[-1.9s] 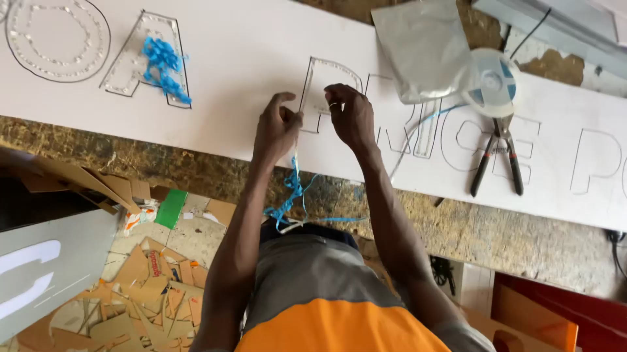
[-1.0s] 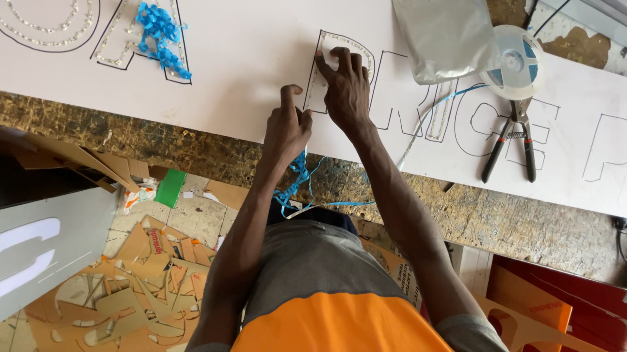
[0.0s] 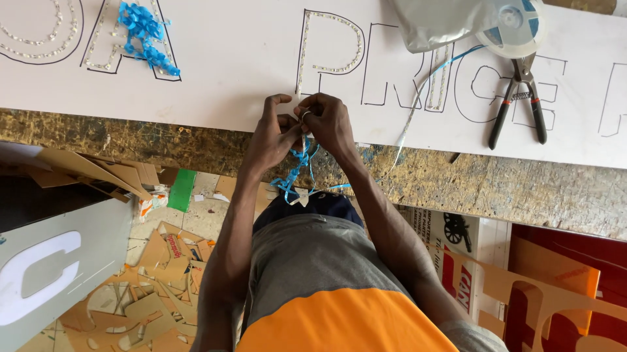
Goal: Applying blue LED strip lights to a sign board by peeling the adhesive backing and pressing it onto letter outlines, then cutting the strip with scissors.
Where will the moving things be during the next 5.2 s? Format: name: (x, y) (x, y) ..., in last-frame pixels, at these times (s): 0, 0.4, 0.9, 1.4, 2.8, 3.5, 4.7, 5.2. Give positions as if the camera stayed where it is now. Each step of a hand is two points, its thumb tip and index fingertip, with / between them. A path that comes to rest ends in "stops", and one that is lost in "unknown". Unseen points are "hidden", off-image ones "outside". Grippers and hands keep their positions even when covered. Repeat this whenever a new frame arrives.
white LED strip with blue backing: (302, 127) (304, 105) (300, 99) (312, 92) (320, 89) (319, 78) (345, 56) (324, 54)
left hand: (303, 127)/(292, 103) (291, 90)/(297, 88) (297, 90)/(303, 94) (298, 88)/(304, 89) (317, 98)/(318, 90) (307, 107)/(318, 87) (317, 79)/(316, 81) (312, 68)/(317, 56)
right hand: (298, 115)/(294, 108) (308, 112)/(306, 102) (310, 120)/(292, 107) (324, 98)/(321, 91) (327, 75)/(319, 76) (326, 55)/(317, 57) outside (392, 57)/(399, 31)

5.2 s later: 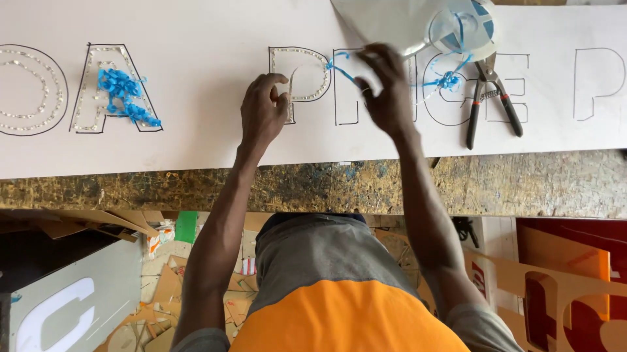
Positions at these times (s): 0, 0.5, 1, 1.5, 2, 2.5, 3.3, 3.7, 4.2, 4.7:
white LED strip with blue backing: (293, 82) (295, 73) (294, 77) (304, 74) (294, 75) (294, 74) (304, 83) (304, 72) stops
left hand: (283, 96)/(286, 85) (292, 93)/(289, 79) (294, 90)/(288, 74) (290, 88)/(290, 77) (284, 93)/(290, 62) (293, 92)/(292, 73) (292, 91)/(295, 78) (298, 90)/(298, 74) (292, 90)/(298, 75) (290, 90)/(297, 71)
right hand: (355, 77)/(356, 54) (312, 65)/(303, 65) (300, 66)/(300, 63) (321, 68)/(312, 68) (300, 62)/(292, 60) (313, 62)/(302, 63) (324, 78)/(312, 76) (317, 63)/(307, 63) (324, 74)/(317, 74) (321, 75)/(315, 73)

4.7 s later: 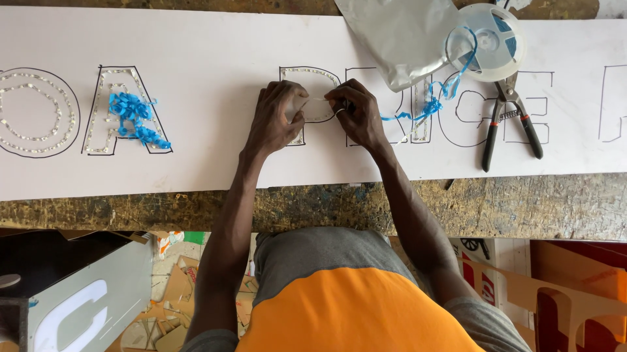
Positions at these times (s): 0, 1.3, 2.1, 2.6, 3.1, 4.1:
white LED strip with blue backing: (317, 100) (315, 111) (331, 116) (334, 104) (335, 105) (332, 97)
left hand: (299, 116)/(307, 97) (293, 113)/(304, 114) (333, 136)/(323, 108) (344, 140)/(326, 108) (346, 141)/(325, 108) (345, 135)/(327, 104)
right hand: (331, 100)/(325, 99) (337, 117)/(326, 110) (339, 111)/(330, 105) (344, 95)/(340, 94) (346, 100)/(344, 98) (346, 85)/(337, 86)

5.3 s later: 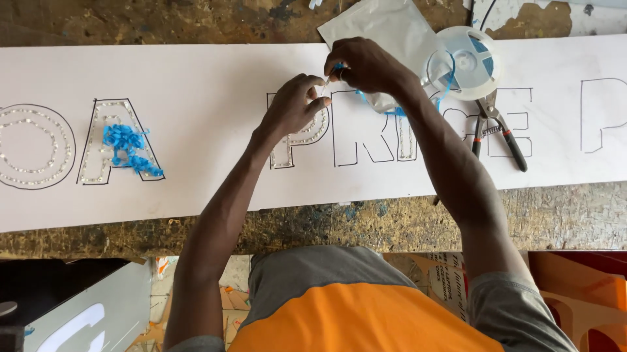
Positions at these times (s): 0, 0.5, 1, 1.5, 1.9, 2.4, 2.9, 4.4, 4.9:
white LED strip with blue backing: (324, 86) (309, 67) (303, 79) (291, 87) (280, 92) (280, 95) (283, 93) (285, 114) (285, 112)
left hand: (328, 99)/(321, 88) (305, 85)/(305, 91) (297, 91)/(296, 92) (294, 94)/(286, 96) (284, 96)/(277, 101) (282, 101)/(276, 104) (286, 104)/(281, 103) (283, 113)/(282, 112) (278, 101)/(280, 105)
right hand: (334, 74)/(327, 75) (337, 88)/(331, 90) (326, 123)/(310, 109) (324, 127)/(312, 103) (320, 132)/(308, 102) (319, 131)/(296, 105) (307, 109)/(290, 93) (285, 125)/(286, 109) (291, 108)/(288, 104)

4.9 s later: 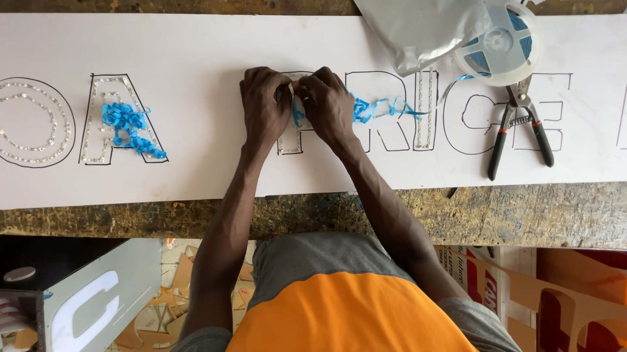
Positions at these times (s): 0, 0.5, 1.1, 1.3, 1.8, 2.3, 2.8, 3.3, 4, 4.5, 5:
white LED strip with blue backing: (296, 96) (297, 99) (299, 99) (299, 99) (299, 104) (299, 93) (299, 101) (298, 99) (294, 101) (296, 105) (298, 115)
left hand: (289, 83)/(291, 88) (292, 97)/(290, 99) (293, 100)/(294, 92) (291, 101)/(296, 91) (287, 105)/(296, 100) (289, 89)/(293, 85) (292, 90)/(294, 88) (293, 88)/(295, 90) (290, 87)/(295, 88) (285, 87)/(292, 88) (288, 120)/(292, 110)
right hand: (303, 91)/(299, 88) (307, 85)/(302, 90) (308, 85)/(296, 85) (308, 85)/(295, 86) (305, 112)/(300, 103) (308, 102)/(304, 86) (307, 139)/(298, 125) (304, 130)/(296, 111) (306, 131)/(292, 115) (304, 140)/(297, 120) (315, 152)/(306, 130)

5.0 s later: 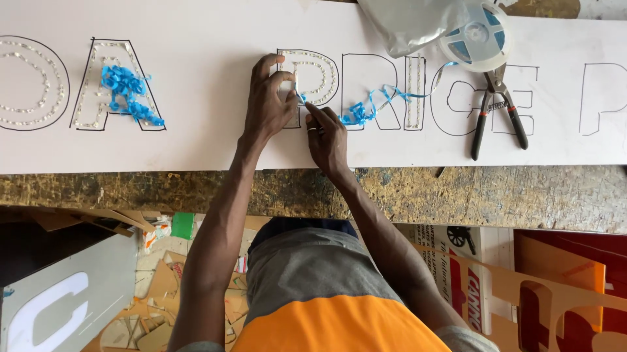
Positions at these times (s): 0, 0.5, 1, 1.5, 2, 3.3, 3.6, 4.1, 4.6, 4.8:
white LED strip with blue backing: (298, 90) (302, 91) (308, 94) (309, 94) (309, 94) (308, 85) (306, 84) stops
scissors with black and orange handles: (498, 105) (498, 105) (498, 105) (498, 105) (498, 99) (355, 98) (349, 96) (344, 98) stops
left hand: (289, 91)/(293, 81) (287, 92)/(291, 92) (298, 92)/(296, 94) (332, 138)/(334, 131) (483, 145)/(482, 137) (305, 86)/(305, 85) (304, 84)/(308, 85) stops
right hand: (314, 125)/(306, 102) (320, 133)/(309, 103) (324, 118)/(313, 102) (385, 132)/(389, 115) (489, 138)/(533, 110) (386, 110)/(373, 111) (381, 100)/(367, 102) (375, 103)/(358, 97) stops

